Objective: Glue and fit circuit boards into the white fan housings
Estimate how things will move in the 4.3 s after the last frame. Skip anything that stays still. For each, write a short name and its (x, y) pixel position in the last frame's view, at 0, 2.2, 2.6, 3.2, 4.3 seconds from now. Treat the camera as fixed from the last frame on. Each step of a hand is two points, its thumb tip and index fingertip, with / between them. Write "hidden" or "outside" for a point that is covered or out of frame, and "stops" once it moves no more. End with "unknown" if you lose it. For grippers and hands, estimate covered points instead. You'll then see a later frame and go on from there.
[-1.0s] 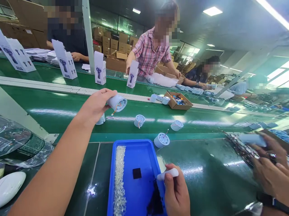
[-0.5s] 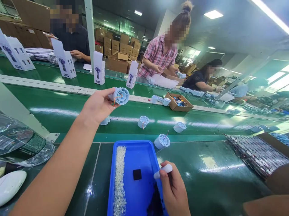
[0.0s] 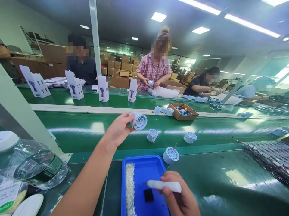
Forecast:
white pen-shaped tool: (164, 186) hidden (192, 194) (209, 185) (211, 182)
pale blue-white fan housing: (139, 121) (140, 120) (138, 123) (136, 125) (131, 121)
left hand: (136, 114)/(138, 116) (150, 119)/(135, 114) (126, 135)/(128, 126) (137, 127)/(135, 127) (133, 121)/(129, 121)

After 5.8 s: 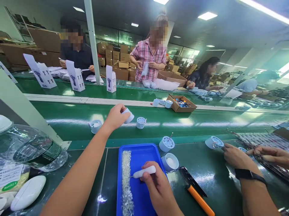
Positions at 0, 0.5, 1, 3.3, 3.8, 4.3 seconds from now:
white pen-shaped tool: (144, 172) (160, 179) (172, 172) hidden hidden hidden
pale blue-white fan housing: (128, 115) (128, 115) (128, 113) (154, 118) (151, 118) (150, 120)
left hand: (127, 114)/(124, 113) (128, 114)/(125, 112) (130, 106)/(126, 107) (153, 106)/(153, 109) (146, 109)/(149, 110) (147, 110)/(149, 112)
right hand: (146, 171)/(141, 170) (160, 178)/(156, 174) (173, 171)/(168, 171) unknown

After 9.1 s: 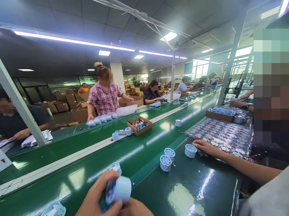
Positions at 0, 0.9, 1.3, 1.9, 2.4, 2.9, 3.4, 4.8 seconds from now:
pale blue-white fan housing: (118, 190) (110, 177) (86, 194) hidden hidden hidden outside outside
pale blue-white fan housing: (115, 169) (115, 169) (82, 201) outside outside hidden hidden hidden
left hand: (122, 186)/(123, 170) (112, 181)/(111, 174) (87, 197)/(87, 184) outside outside unknown
right hand: (187, 148)/(182, 154) (161, 196)/(156, 185) outside outside outside outside outside outside

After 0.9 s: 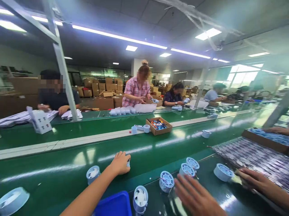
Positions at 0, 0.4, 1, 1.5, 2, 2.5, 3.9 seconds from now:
pale blue-white fan housing: (127, 163) (108, 169) hidden hidden hidden (59, 181) (85, 173)
pale blue-white fan housing: (93, 175) (87, 186) (73, 208) outside outside stops
left hand: (130, 167)/(129, 161) (109, 172)/(108, 161) (75, 207)/(76, 192) outside unknown
right hand: (184, 199)/(181, 187) outside/(128, 202) outside outside outside outside outside

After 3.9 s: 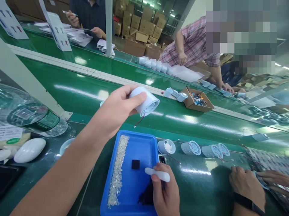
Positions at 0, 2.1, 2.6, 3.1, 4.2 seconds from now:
white pen-shaped tool: (157, 174) hidden (149, 142) (159, 156) (147, 158)
pale blue-white fan housing: (145, 101) hidden (159, 115) (157, 119) (157, 119)
pale blue-white fan housing: (103, 104) (103, 104) (103, 104) (123, 110) (132, 99)
right hand: (152, 176)/(151, 169) (265, 171)/(257, 176) (248, 159)/(262, 181) (179, 158)/(175, 160) (145, 156)/(143, 160)

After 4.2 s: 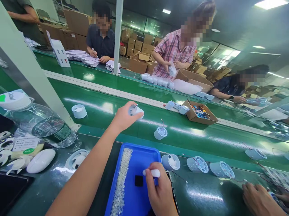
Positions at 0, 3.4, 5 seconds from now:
white pen-shaped tool: (152, 173) (170, 152) hidden
pale blue-white fan housing: (136, 112) (211, 125) (233, 172)
left hand: (142, 113)/(137, 107) (172, 117)/(156, 115) (175, 150)/(186, 145)
right hand: (149, 170)/(148, 175) (178, 161)/(169, 162) unknown

